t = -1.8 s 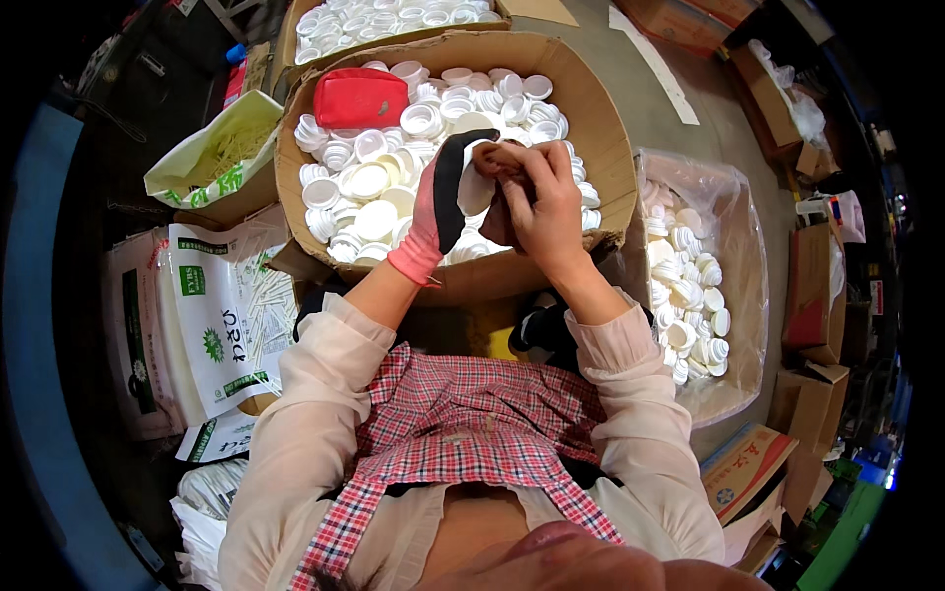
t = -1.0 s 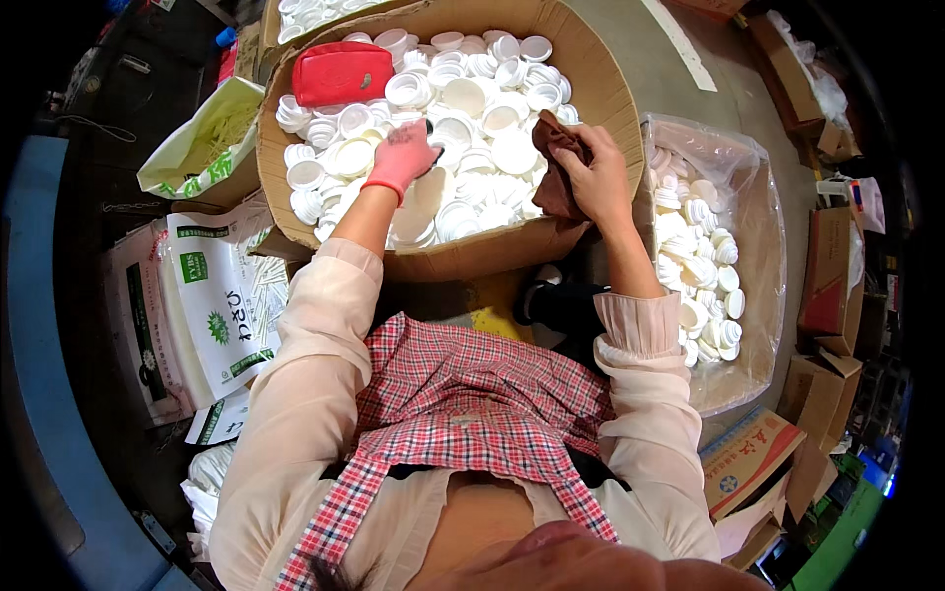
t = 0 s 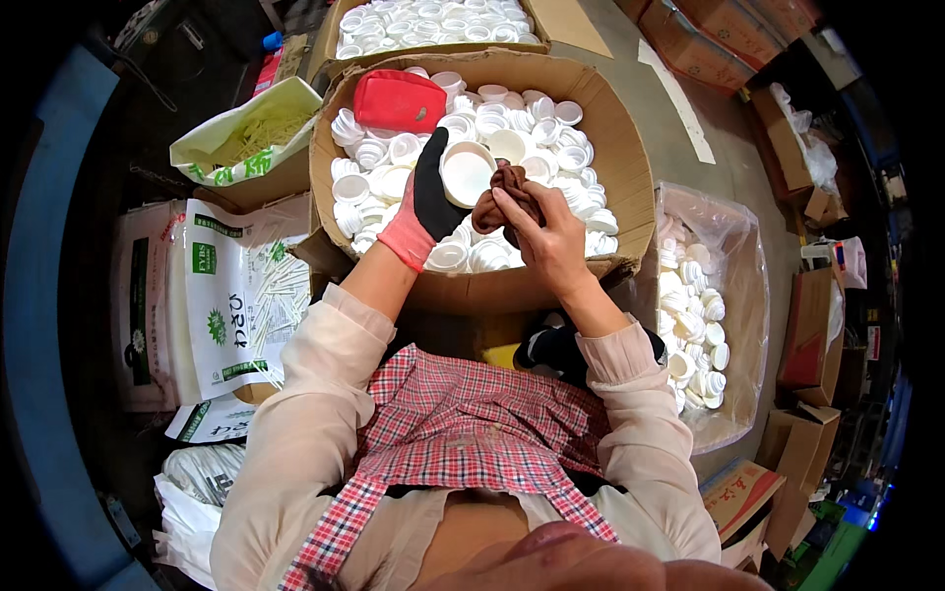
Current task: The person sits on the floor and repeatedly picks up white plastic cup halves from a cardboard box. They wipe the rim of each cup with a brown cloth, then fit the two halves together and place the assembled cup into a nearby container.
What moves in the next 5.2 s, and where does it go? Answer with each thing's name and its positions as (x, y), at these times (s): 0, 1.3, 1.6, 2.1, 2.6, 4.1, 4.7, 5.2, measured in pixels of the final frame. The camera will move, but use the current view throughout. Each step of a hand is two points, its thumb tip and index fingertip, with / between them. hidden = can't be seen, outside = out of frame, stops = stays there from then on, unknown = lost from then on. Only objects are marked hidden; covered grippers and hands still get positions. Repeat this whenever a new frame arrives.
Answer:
brown cloth: (503, 199) (527, 208) (514, 193) (480, 192) (510, 254) (493, 188) (516, 229) (479, 185)
shallow white cup half: hidden (476, 197) (491, 177) (516, 187) (535, 195) hidden hidden hidden
left hand: (477, 161)/(481, 144) (450, 198)/(459, 174) (486, 181)/(493, 144) (469, 180)/(493, 171) (499, 184)/(495, 162) (488, 190)/(492, 170) (391, 184)/(386, 165) (459, 197)/(462, 181)
right hand: (514, 221)/(494, 191) (534, 211)/(540, 178) (512, 209)/(517, 174) (501, 216)/(480, 180) (520, 234)/(518, 224) (502, 210)/(499, 178) (532, 219)/(528, 197) (500, 211)/(489, 175)

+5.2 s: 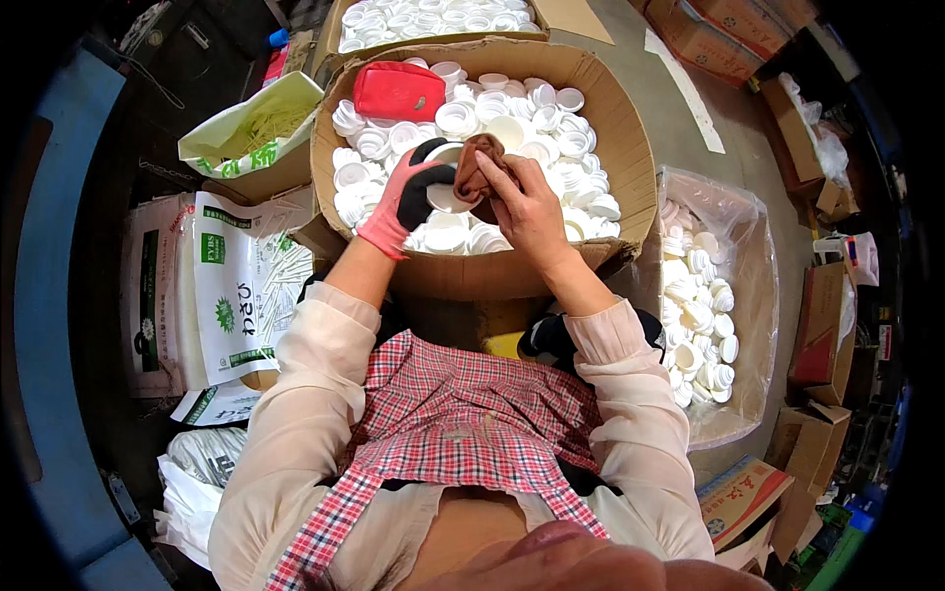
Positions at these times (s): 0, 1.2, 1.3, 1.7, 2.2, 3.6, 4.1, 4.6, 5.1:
brown cloth: (477, 170) (467, 202) (476, 197) (546, 192) (507, 185) (589, 217) stops
shallow white cup half: hidden hidden hidden hidden (426, 150) (415, 143) (430, 153) (413, 150) (445, 151)
ribbed white cup half: hidden hidden hidden hidden hidden hidden (501, 142) (526, 155) (471, 171)
left hand: (456, 180)/(458, 165) (454, 156)/(473, 152) (445, 161)/(452, 148) (402, 165)/(397, 149) (426, 145)/(417, 140) (360, 117)/(429, 111) (380, 114)/(455, 114) (371, 130)/(415, 103) (422, 148)/(455, 119)
right hand: (495, 194)/(482, 157) (478, 217)/(471, 197) (502, 219)/(482, 196) (553, 194)/(551, 174) (516, 193)/(512, 162) (551, 155)/(550, 139) (522, 149)/(530, 139) (546, 185)/(548, 123) (479, 207)/(483, 146)

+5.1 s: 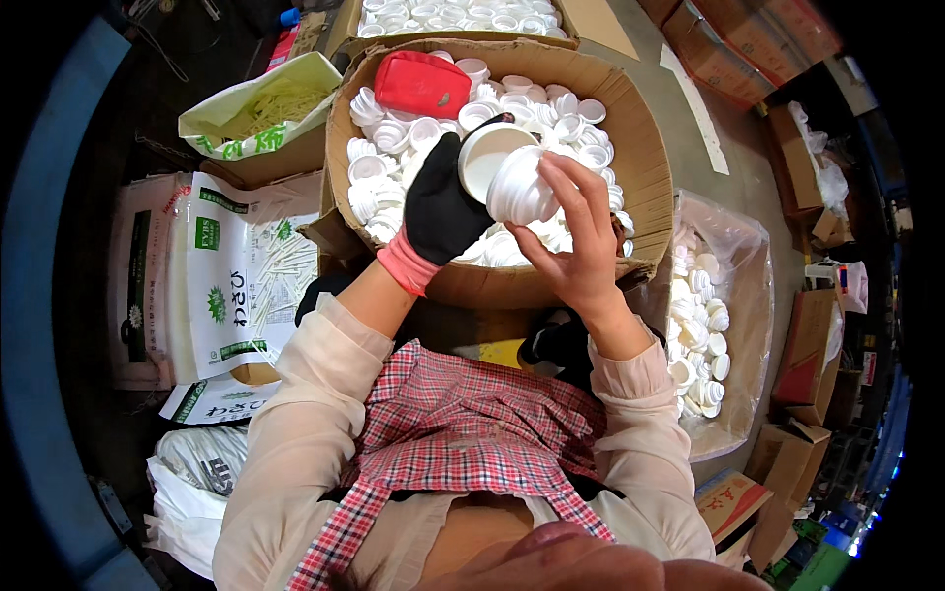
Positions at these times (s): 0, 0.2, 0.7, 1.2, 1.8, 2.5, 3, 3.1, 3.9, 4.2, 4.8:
shallow white cup half: (493, 160) (501, 166) (505, 169) (537, 193) (694, 343) hidden hidden hidden hidden hidden hidden
ribbed white cup half: (523, 186) (518, 179) (518, 180) (546, 201) (694, 343) hidden hidden hidden hidden hidden hidden
shallow white cup half: (537, 216) (537, 216) (537, 216) (537, 216) (537, 216) (537, 216) (440, 152) (436, 147) (475, 179) (498, 157) (490, 174)
ribbed white cup half: hidden hidden hidden hidden hidden hidden hidden hidden (524, 216) (509, 230) (553, 186)
left hand: (471, 155)/(505, 127) (495, 164)/(516, 139) (513, 186)/(517, 140) (541, 208)/(539, 165) (490, 162)/(515, 149) (470, 150)/(488, 147) (387, 115)/(455, 120) (384, 114)/(450, 115) (458, 157)/(467, 140) (493, 151)/(495, 112) (436, 130)/(510, 126)
right hand: (522, 223)/(544, 164) (522, 218)/(534, 166) (530, 221)/(524, 171) (603, 157)/(546, 166) (693, 339)/(707, 336) (542, 232)/(547, 186) (489, 208)/(493, 189) (477, 218)/(480, 209) (552, 238)/(521, 210) (527, 258)/(511, 203) (555, 207)/(549, 164)

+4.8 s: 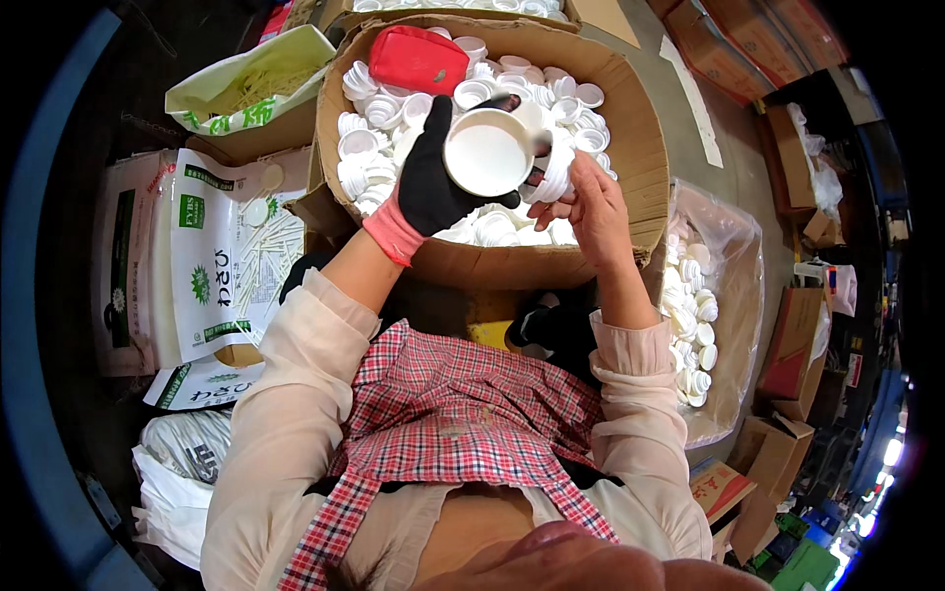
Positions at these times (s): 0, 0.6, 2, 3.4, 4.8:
shallow white cup half: (487, 152) (500, 160) (525, 172) hidden hidden
ribbed white cup half: (554, 167) (514, 169) (545, 182) hidden hidden
shallow white cup half: hidden hidden hidden (445, 104) (486, 145)
left hand: (436, 104)/(514, 103) (502, 154)/(515, 117) (543, 192)/(544, 143) (406, 107)/(455, 101) (465, 120)/(481, 124)
right hand: (556, 189)/(550, 145) (510, 210)/(529, 142) (578, 134)/(536, 150) (498, 151)/(494, 143) (540, 222)/(512, 185)

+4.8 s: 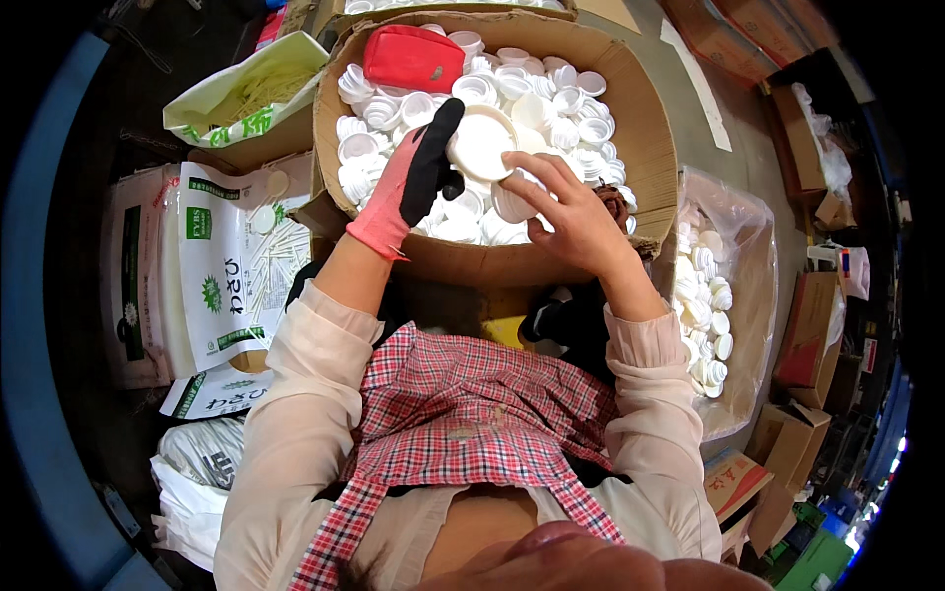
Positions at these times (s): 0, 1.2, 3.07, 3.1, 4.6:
shallow white cup half: (483, 143) (499, 155) (692, 233) (709, 255) hidden
ribbed white cup half: (518, 197) (518, 161) (695, 236) (710, 257) hidden
left hand: (458, 119)/(478, 122) (515, 171)/(511, 116) (507, 159)/(520, 129) (504, 159)/(519, 130) (445, 142)/(463, 139)
right hand: (543, 219)/(512, 183) (504, 190)/(537, 134) (669, 231)/(679, 204) (692, 258)/(702, 243) (536, 124)/(532, 95)

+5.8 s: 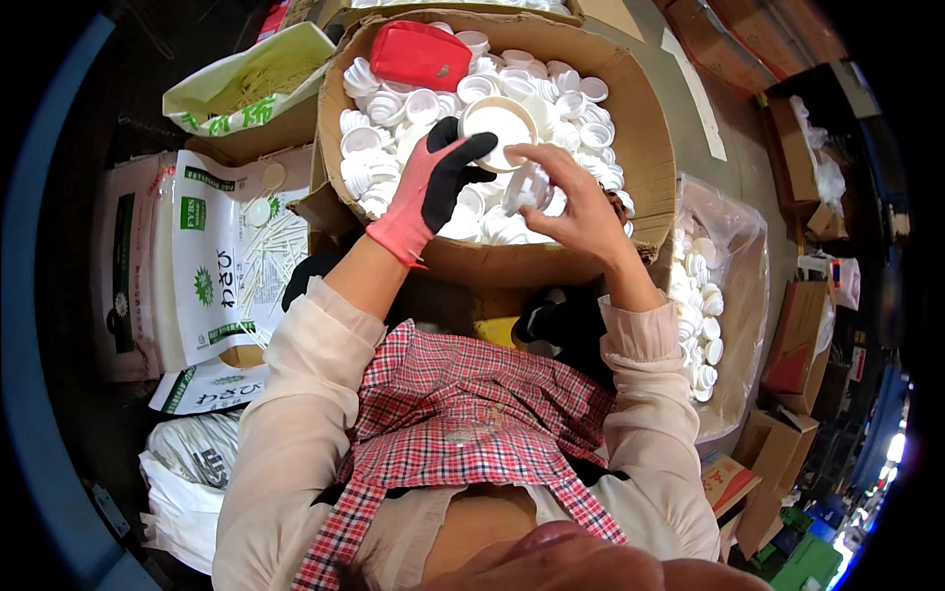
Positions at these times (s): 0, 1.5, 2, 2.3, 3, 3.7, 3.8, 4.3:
shallow white cup half: (498, 133) (497, 158) (512, 158) (531, 174) hidden hidden hidden hidden
ribbed white cup half: (527, 189) (512, 165) (526, 170) (542, 183) hidden hidden hidden hidden
shallow white cup half: hidden hidden hidden hidden hidden (557, 147) (551, 133) (433, 134)
right hand: (536, 211)/(522, 153) (519, 201)/(520, 140) (580, 133)/(542, 124) (592, 121)/(536, 143) (671, 364)/(685, 367) (568, 148)/(575, 149) (568, 134)/(569, 137) (513, 205)/(516, 186)

